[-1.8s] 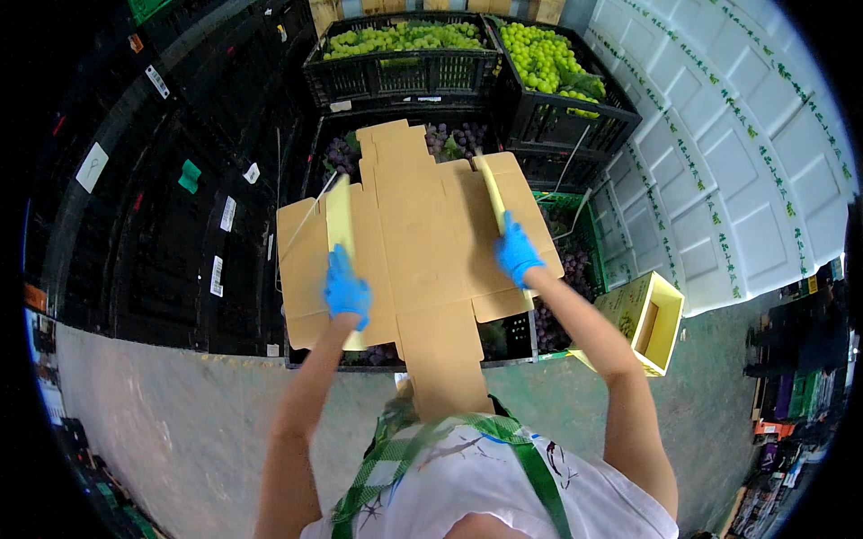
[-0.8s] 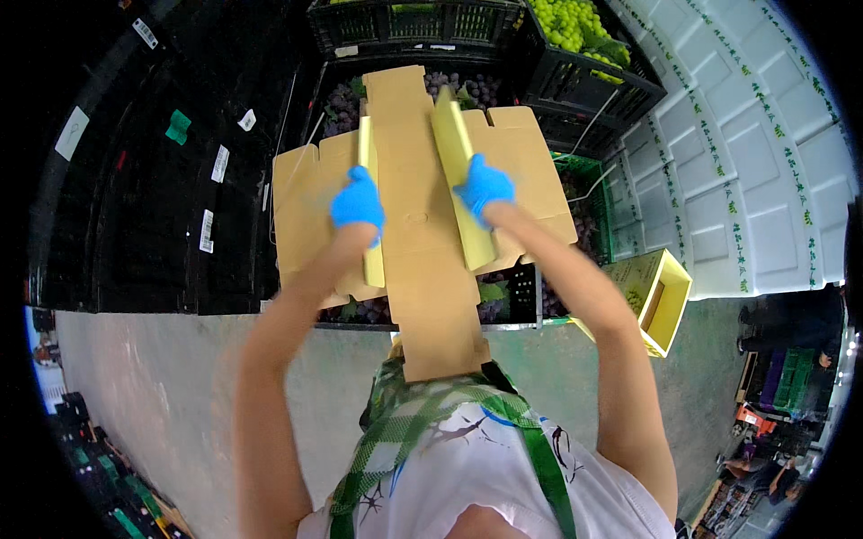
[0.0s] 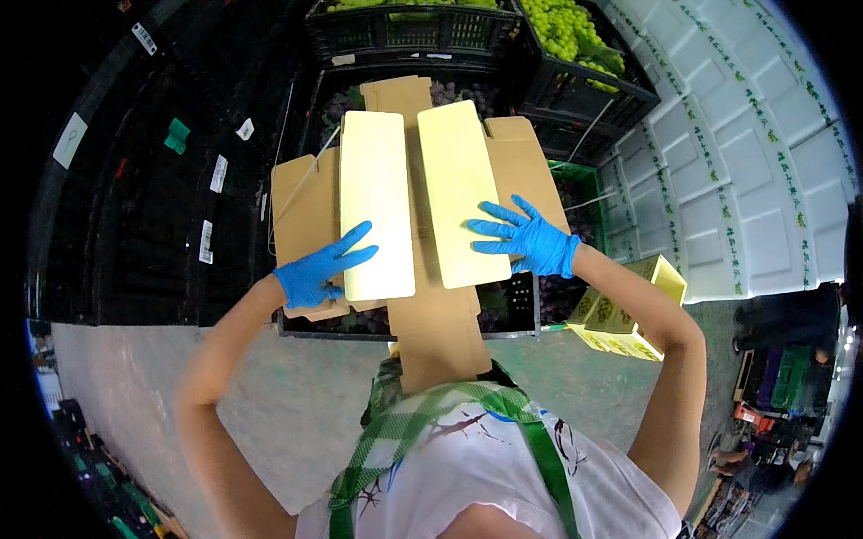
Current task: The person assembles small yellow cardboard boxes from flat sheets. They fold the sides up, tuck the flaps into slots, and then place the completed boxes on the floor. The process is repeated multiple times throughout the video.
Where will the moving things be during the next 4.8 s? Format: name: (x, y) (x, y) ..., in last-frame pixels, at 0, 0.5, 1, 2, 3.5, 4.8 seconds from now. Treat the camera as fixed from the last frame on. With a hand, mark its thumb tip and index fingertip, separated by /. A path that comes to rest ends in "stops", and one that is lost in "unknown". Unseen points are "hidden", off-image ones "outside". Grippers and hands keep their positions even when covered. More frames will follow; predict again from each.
yellow cardboard box: (421, 209) (413, 155) (421, 245) (442, 187) (443, 219) (438, 218)
left hand: (352, 275)/(376, 247) (347, 187)/(353, 170) (382, 335)/(405, 316) (390, 294)/(395, 259) (434, 301)/(427, 270) (437, 293)/(430, 280)
right hand: (514, 263)/(476, 248) (481, 178)/(483, 151) (474, 320)/(449, 314) (457, 315)/(448, 277) (471, 298)/(473, 260) (471, 280)/(469, 269)

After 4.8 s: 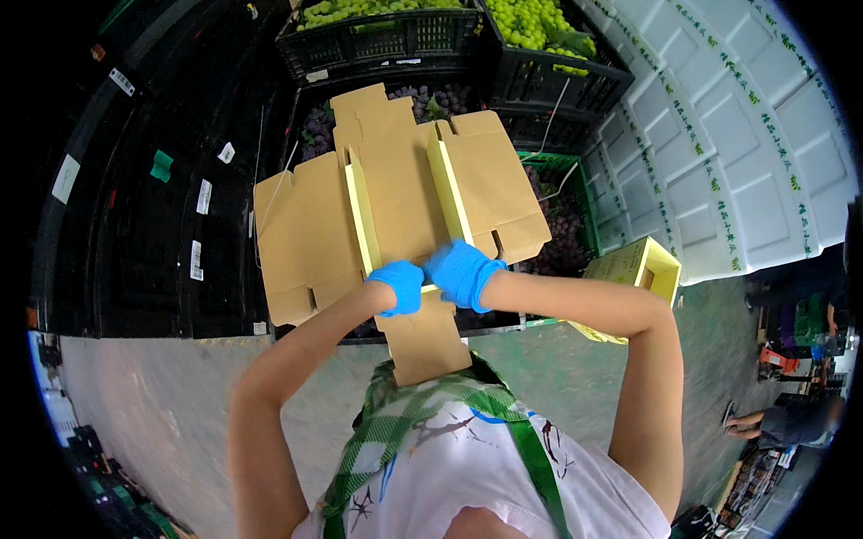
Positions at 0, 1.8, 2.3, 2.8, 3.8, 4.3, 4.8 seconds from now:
yellow cardboard box: (407, 222) (408, 292) (411, 305) (410, 319) (416, 317) stops
left hand: (412, 295)/(406, 283) (350, 249)/(333, 217) (352, 265)/(359, 239) (371, 252)/(379, 245) (389, 263)/(402, 252) (376, 257)/(373, 246) (367, 260)/(382, 235)
right hand: (445, 280)/(443, 269) (427, 219)/(437, 199) (431, 235)/(421, 220) (410, 237)/(408, 246) (419, 215)/(416, 219) (444, 210)/(426, 230) (428, 267)/(424, 240)

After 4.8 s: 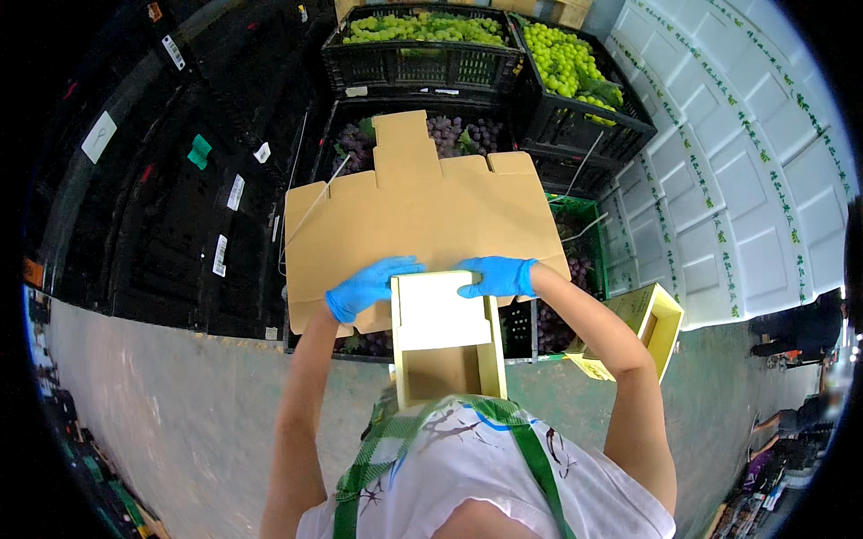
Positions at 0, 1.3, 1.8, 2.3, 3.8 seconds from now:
left hand: (402, 282)/(416, 260) (413, 292)/(423, 266) (412, 287)/(409, 279) (409, 288)/(412, 283) (381, 270)/(382, 251)
right hand: (459, 295)/(454, 269) (461, 277)/(459, 272) (461, 276)/(460, 274) (421, 328)/(414, 310) (496, 249)/(462, 249)

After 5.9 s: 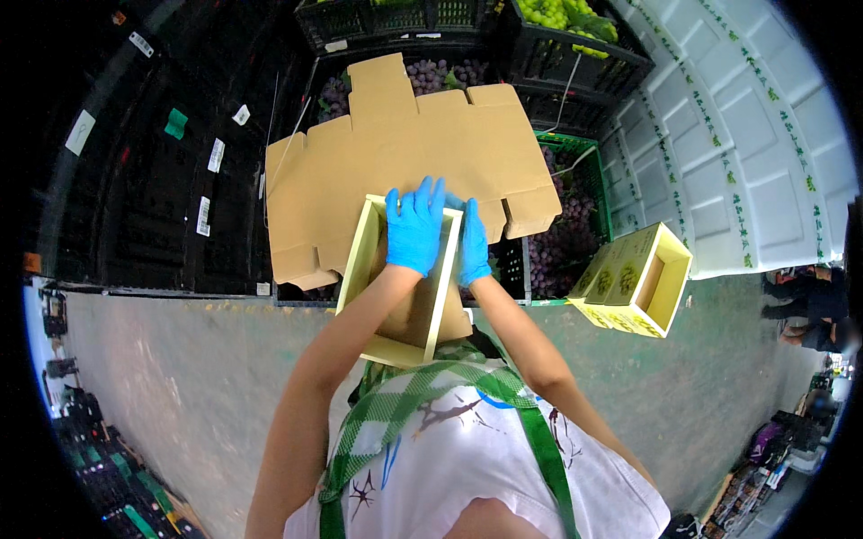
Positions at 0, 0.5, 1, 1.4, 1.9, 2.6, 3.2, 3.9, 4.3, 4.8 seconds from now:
yellow cardboard box: (399, 280) (399, 279) (411, 250) (414, 255) (420, 253) (431, 253) (420, 251) (574, 244) (670, 285) (673, 284)
left hand: (426, 214)/(436, 179) (366, 291)/(351, 254) (349, 278)/(355, 254) (347, 293)/(351, 271) (373, 292)/(373, 268) (375, 285)/(380, 264) (374, 278)/(382, 261) (456, 263)/(463, 223) (409, 274)/(410, 237) (403, 279)/(405, 249)
right hand: (472, 202)/(441, 199) (448, 226)/(453, 209) (491, 215)/(481, 199) (466, 278)/(478, 244) (420, 353)/(396, 327) (415, 340)/(405, 318) (457, 246)/(459, 227) (614, 308)/(614, 298) (681, 335)/(681, 324) (686, 335)/(685, 325)

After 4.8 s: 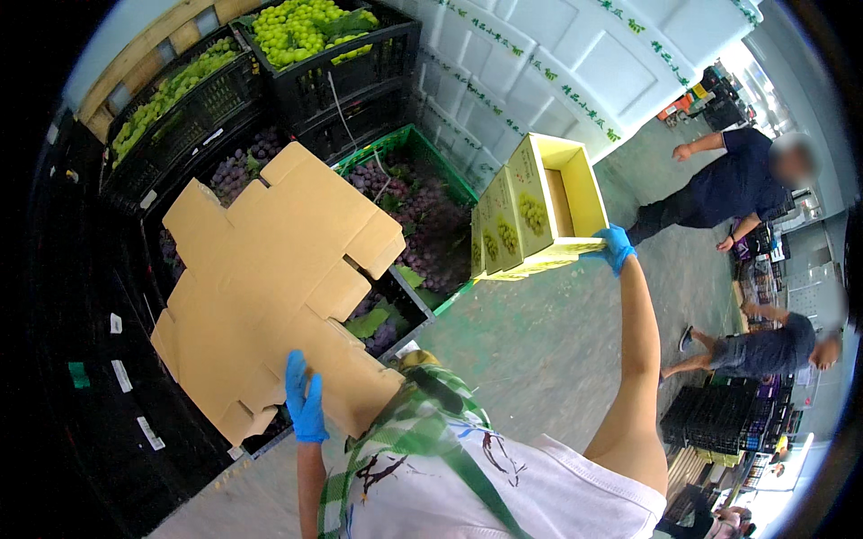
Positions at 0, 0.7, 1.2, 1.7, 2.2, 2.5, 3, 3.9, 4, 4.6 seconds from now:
left hand: (316, 380)/(297, 356) (301, 393)/(283, 376) (294, 396)/(275, 378) (302, 374)/(283, 351) (302, 377)/(285, 358) (244, 402)/(226, 399) (203, 398)/(201, 402) (242, 355)/(208, 354) (238, 352)/(202, 359) (241, 327)/(219, 321)
right hand: (596, 233)/(589, 224) (604, 205)/(609, 202) (591, 217)/(592, 218) (602, 217)/(592, 223) (611, 203)/(625, 191) (386, 246)/(386, 217) (367, 188)/(387, 180) (301, 263)/(309, 235) (308, 250)/(327, 228) (281, 278)/(280, 257)

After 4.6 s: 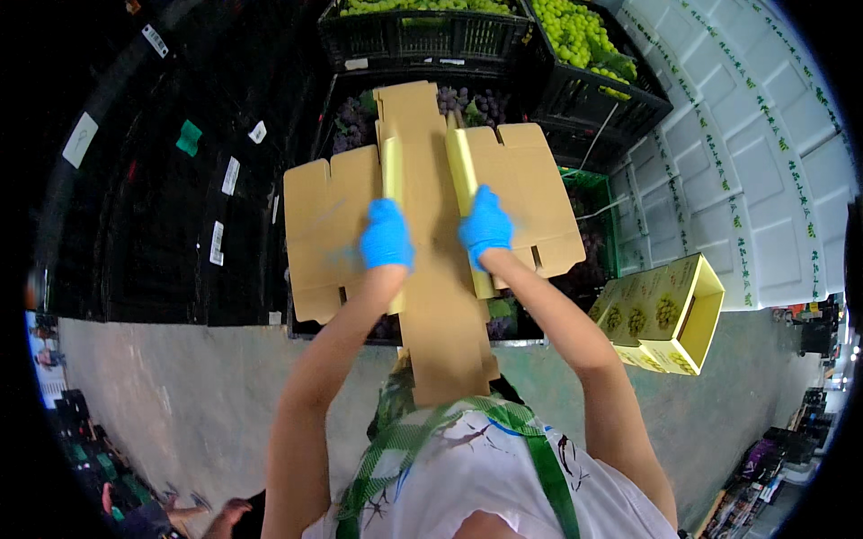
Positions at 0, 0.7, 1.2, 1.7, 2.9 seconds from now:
yellow cardboard box: (431, 222) (434, 229) (423, 186) (426, 289) (425, 252)
left hand: (392, 230)/(375, 210) (392, 297)/(415, 270) (338, 183)/(342, 169) (404, 383)/(442, 378) (414, 339)/(389, 305)
right hand: (463, 220)/(475, 204) (487, 283)/(468, 258) (498, 194)/(504, 156) (488, 365)/(457, 370) (457, 320)/(462, 311)

